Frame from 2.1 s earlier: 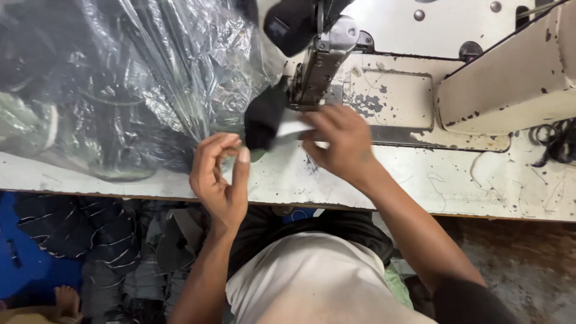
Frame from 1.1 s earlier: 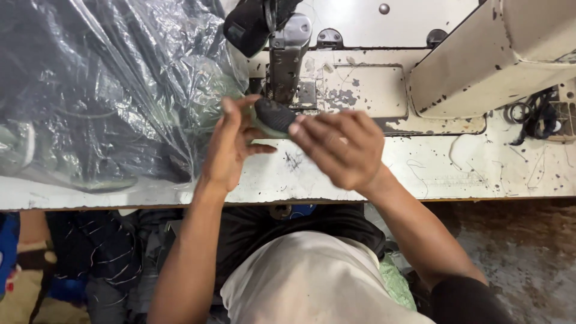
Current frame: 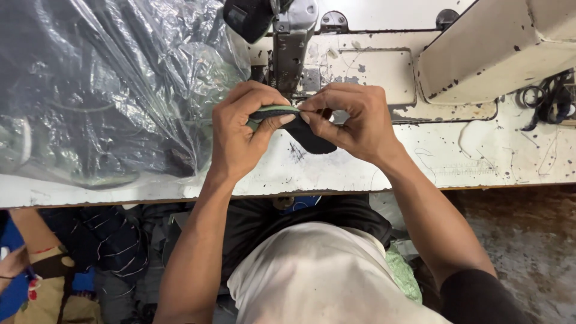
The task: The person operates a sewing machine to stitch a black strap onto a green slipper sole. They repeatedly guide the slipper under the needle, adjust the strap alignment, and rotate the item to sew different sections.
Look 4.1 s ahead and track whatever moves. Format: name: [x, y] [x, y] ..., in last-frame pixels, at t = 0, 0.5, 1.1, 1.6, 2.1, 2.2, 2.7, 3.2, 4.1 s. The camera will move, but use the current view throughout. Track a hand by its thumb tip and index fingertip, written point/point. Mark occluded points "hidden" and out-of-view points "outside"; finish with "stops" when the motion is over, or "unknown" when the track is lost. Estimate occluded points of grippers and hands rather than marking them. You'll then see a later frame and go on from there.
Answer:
black and green padded shoe piece: [290, 123] [282, 68] [278, 49] [254, 13] [259, 35] [258, 37] [253, 44] [254, 50] [252, 25]
left hand: [292, 116]/[283, 105] [268, 14]/[266, 15] [276, 3]/outside [276, 52]/[280, 34] [288, 103]/[291, 86] [289, 116]/[285, 102] [272, 69]/[265, 38] [270, 71]/[263, 32] [285, 35]/[270, 8]
right hand: [308, 117]/[308, 109] [298, 26]/[305, 29] [303, 17]/[312, 29] [283, 67]/[276, 59] [299, 63]/[297, 80] [288, 67]/[288, 84] [301, 85]/[295, 89] [501, 122]/[492, 119] unknown

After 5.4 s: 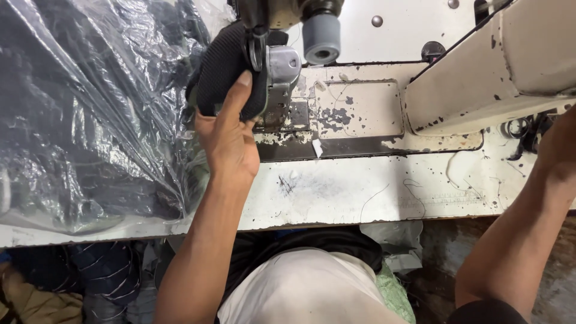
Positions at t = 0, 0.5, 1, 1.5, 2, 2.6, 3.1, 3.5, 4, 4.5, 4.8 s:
black and green padded shoe piece: [202, 187] [202, 187] [202, 187] [234, 189] [263, 230] [247, 138] [221, 102] [199, 101] [164, 123] [165, 142] [167, 135]
left hand: [245, 84]/[228, 69] [244, 71]/[230, 62] unknown

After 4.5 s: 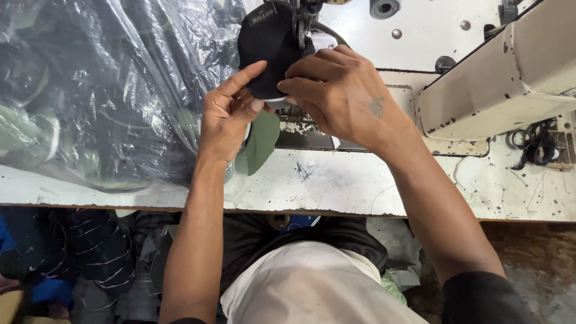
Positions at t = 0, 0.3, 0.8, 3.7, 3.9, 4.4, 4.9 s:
black and green padded shoe piece: [272, 52] [271, 48] [280, 55] [315, 13] [309, 16] [322, 48] [329, 13]
left hand: [268, 105]/[262, 66] [270, 99]/[266, 63] [290, 82]/[287, 43] [302, 52]/[285, 30] [278, 46]/[251, 31] [278, 95]/[280, 91] [288, 56]/[279, 41]
right hand: [295, 100]/[285, 85] [297, 91]/[290, 82] [312, 97]/[307, 93] unknown

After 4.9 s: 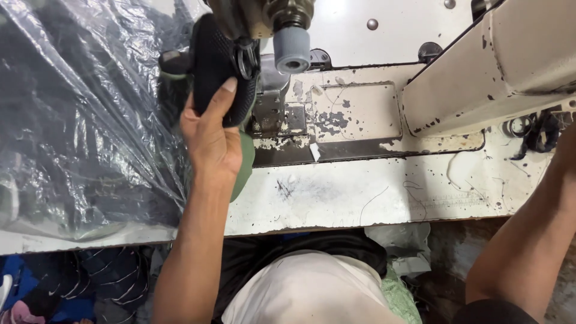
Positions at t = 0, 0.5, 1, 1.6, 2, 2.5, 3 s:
black and green padded shoe piece: [221, 70] [197, 62] [177, 101] [177, 101] [177, 101] [177, 101] hidden
black and green padded shoe piece: [244, 164] [244, 164] [221, 164] [268, 171] [265, 157] [256, 163] [248, 117]
left hand: [230, 85]/[219, 68] [220, 63]/[197, 40] [177, 107]/[177, 93] [266, 170]/[256, 154] [250, 147]/[242, 138] [257, 152]/[241, 140] [232, 65]/[228, 63]
right hand: [541, 156]/[540, 147] [444, 145]/[434, 137] [243, 163]/[221, 148] [282, 181]/[291, 133] [279, 175]/[286, 150] [273, 150]/[273, 147] [256, 77]/[266, 74]

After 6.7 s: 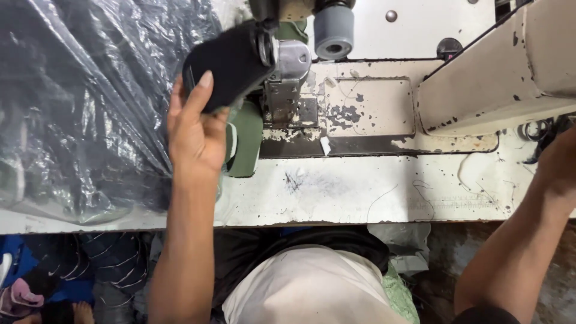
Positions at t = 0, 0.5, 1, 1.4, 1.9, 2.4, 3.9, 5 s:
black and green padded shoe piece: [227, 67] [223, 92] [215, 67] [194, 67] [189, 87] [189, 87] hidden hidden
black and green padded shoe piece: [246, 140] [246, 140] [246, 140] [246, 140] [267, 161] [276, 148] [263, 65] [230, 76]
left hand: [204, 84]/[183, 70] [229, 116]/[218, 95] [237, 80]/[219, 60] [229, 63]/[203, 33] [183, 145]/[178, 136] [262, 166]/[250, 150] [249, 33]/[251, 23] [197, 130]/[187, 79]

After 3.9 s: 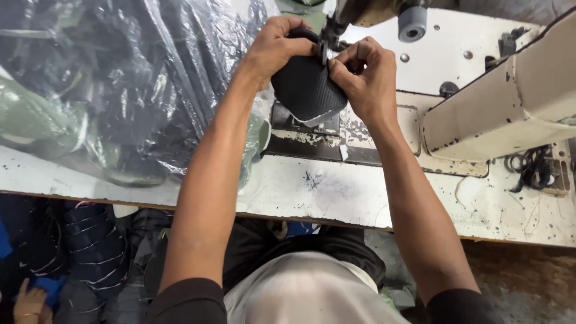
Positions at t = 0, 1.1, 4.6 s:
black and green padded shoe piece: [308, 83] [291, 84] [290, 103]
left hand: [315, 52]/[317, 45] [274, 110]/[272, 72] [293, 124]/[283, 109]
right hand: [334, 66]/[341, 71] [313, 116]/[313, 108] unknown

